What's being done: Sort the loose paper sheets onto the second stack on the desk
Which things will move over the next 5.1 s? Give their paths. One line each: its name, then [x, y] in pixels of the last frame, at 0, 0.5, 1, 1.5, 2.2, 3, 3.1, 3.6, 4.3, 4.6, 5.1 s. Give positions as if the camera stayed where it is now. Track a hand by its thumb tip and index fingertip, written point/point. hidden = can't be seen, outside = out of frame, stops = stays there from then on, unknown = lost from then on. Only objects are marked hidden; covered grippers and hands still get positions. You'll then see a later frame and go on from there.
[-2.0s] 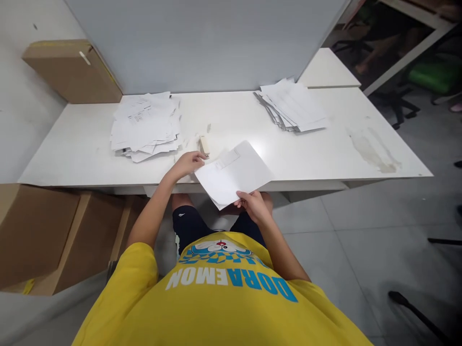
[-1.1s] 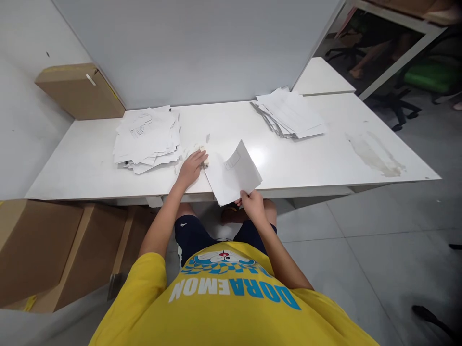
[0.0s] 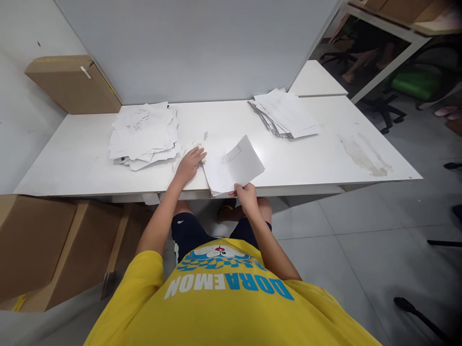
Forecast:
white paper set with faint diagram: [232, 168] [232, 166] [234, 169] [270, 158] [281, 135] [292, 113] stops
white printed form sheets: [143, 128] [143, 128] [143, 128] [143, 128] [143, 128] [143, 128] [143, 128] [147, 136] [237, 158] [234, 161] [204, 168]
left hand: [194, 163]/[207, 154] [197, 164]/[208, 156] [197, 165]/[209, 156] [196, 163]/[208, 155] [195, 163]/[207, 155] [167, 146]/[152, 132] [163, 148]/[149, 135] [155, 168]/[156, 155] [168, 167]/[166, 150] [144, 154]/[143, 149] [185, 193]/[198, 186]
right hand: [235, 185]/[233, 188] [234, 184]/[233, 184] [233, 181]/[237, 185] [266, 176]/[270, 179] unknown

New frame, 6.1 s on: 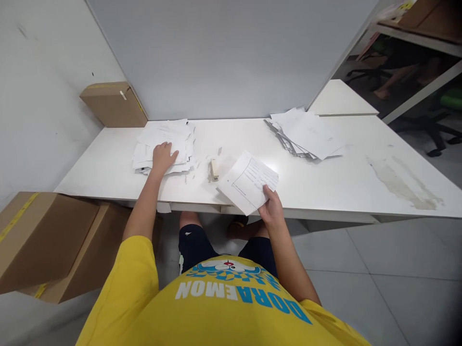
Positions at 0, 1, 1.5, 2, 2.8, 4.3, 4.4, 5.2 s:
white printed form sheets: [248, 182] [242, 187] [224, 200] [237, 204] [254, 185] [276, 180] [274, 181] [257, 186]
left hand: [177, 151]/[171, 142] [180, 167]/[183, 160] [216, 219]/[227, 218] [218, 228]/[229, 231] [227, 183]/[223, 165] [246, 184]/[245, 176] [246, 183]/[245, 176] [212, 166]/[214, 162]
right hand: [264, 184]/[260, 177] [256, 189]/[255, 183] unknown

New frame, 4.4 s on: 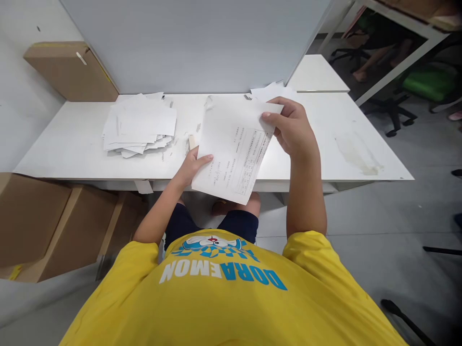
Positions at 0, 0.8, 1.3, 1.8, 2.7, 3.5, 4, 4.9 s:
white printed form sheets: [233, 147] [225, 159] [220, 155] [220, 154] [283, 100] [279, 108] stops
white sheets with printed table: hidden [142, 121] [142, 121] [142, 121] [142, 121] [142, 121] [151, 132] [183, 173]
left hand: [213, 155]/[215, 150] [186, 144]/[189, 139] [193, 148]/[197, 145] [195, 151]/[199, 145] [192, 148]/[195, 142] [166, 141]/[155, 127] [144, 142]/[145, 141] [169, 203]/[175, 200]
right hand: [263, 110]/[264, 111] [228, 175]/[226, 173] [220, 171]/[219, 169] [219, 169]/[220, 174] [283, 112]/[279, 107] [267, 137]/[264, 133] [226, 147]/[224, 147] [196, 151]/[193, 144]

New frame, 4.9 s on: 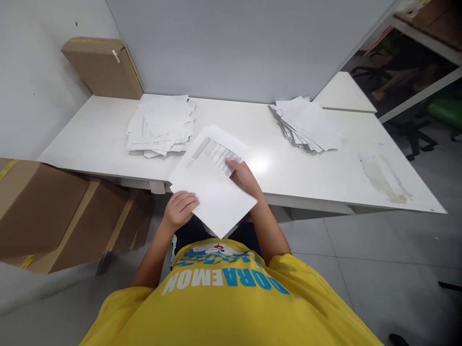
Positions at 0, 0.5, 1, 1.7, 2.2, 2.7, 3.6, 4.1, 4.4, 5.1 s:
white sheets with printed table: [213, 180] [243, 162] [226, 185] [227, 186] [227, 187] [228, 171] [235, 178] [231, 172] stops
white sheet with block of text: hidden hidden hidden hidden hidden [164, 118] [191, 129] [172, 122] [166, 119] [167, 122]
left hand: [193, 208]/[199, 206] [169, 161]/[168, 166] [186, 165]/[185, 166] [200, 182]/[207, 177] [209, 184]/[210, 174] [176, 135]/[172, 130] [137, 114]/[142, 131] unknown
right hand: [226, 159]/[221, 150] [260, 157]/[251, 145] [249, 166]/[247, 158] [245, 168]/[249, 156] [246, 172]/[246, 155] [242, 175]/[238, 172] [246, 174]/[242, 168] [247, 173]/[243, 167] [246, 173]/[242, 168] [244, 173]/[240, 169]

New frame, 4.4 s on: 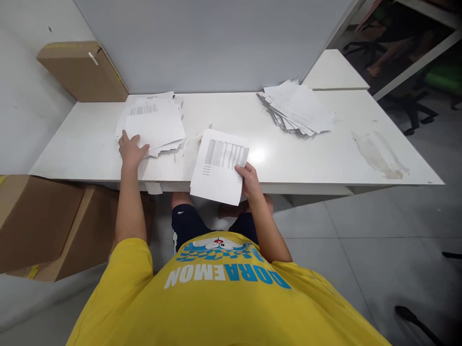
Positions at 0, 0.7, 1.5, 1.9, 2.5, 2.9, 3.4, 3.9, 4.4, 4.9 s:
white sheets with printed table: [219, 167] [219, 169] [219, 166] [225, 172] [287, 126] [273, 146] [261, 146] [238, 166] [226, 166] [226, 160]
white sheet with block of text: [152, 120] [153, 122] [172, 108] [224, 174] [270, 129] [261, 145] [255, 145] [237, 165] [227, 166] [226, 161]
small blank white sheet: hidden hidden [162, 144] [162, 144] [162, 144] [162, 144] [162, 144] [156, 145] [146, 120] [145, 119]
left hand: [148, 147]/[139, 137] [153, 149]/[151, 137] [168, 149]/[169, 152] [196, 177]/[197, 179] [241, 146]/[217, 114] [241, 139]/[235, 122] [231, 139]/[234, 133] [170, 144]/[167, 133] [162, 112]/[153, 108] [207, 145]/[213, 136]
right hand: [235, 166]/[231, 161] [233, 166]/[230, 163] [229, 164]/[225, 159] [235, 165]/[228, 173] [267, 150]/[265, 145] [269, 146]/[266, 139] [253, 164]/[250, 165] [234, 177]/[241, 184] [228, 176]/[230, 183] [225, 173]/[225, 181]

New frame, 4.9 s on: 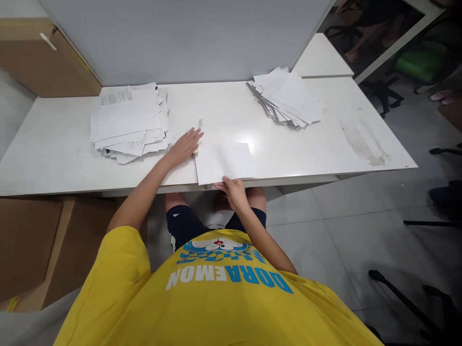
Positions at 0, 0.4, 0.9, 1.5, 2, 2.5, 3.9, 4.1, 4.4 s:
white sheets with printed table: [223, 162] [227, 164] [227, 167] [294, 103] [295, 97] stops
white sheet with block of text: [223, 162] [227, 164] [227, 167] [294, 103] [295, 97] stops
small blank white sheet: [126, 118] [126, 118] [126, 118] [126, 118] [126, 118] [126, 118] [199, 192] [214, 204] [201, 202]
left hand: [199, 144]/[204, 133] [201, 146]/[205, 136] [200, 144]/[204, 136] [197, 141]/[199, 129] [195, 141]/[197, 130] [167, 132]/[156, 116] unknown
right hand: [220, 173]/[221, 181] [220, 173]/[221, 180] [221, 175]/[223, 182] [285, 121]/[286, 122] [274, 95]/[268, 93] [219, 167]/[213, 168] [225, 192]/[225, 166] [227, 204]/[221, 194] [221, 216]/[217, 221]

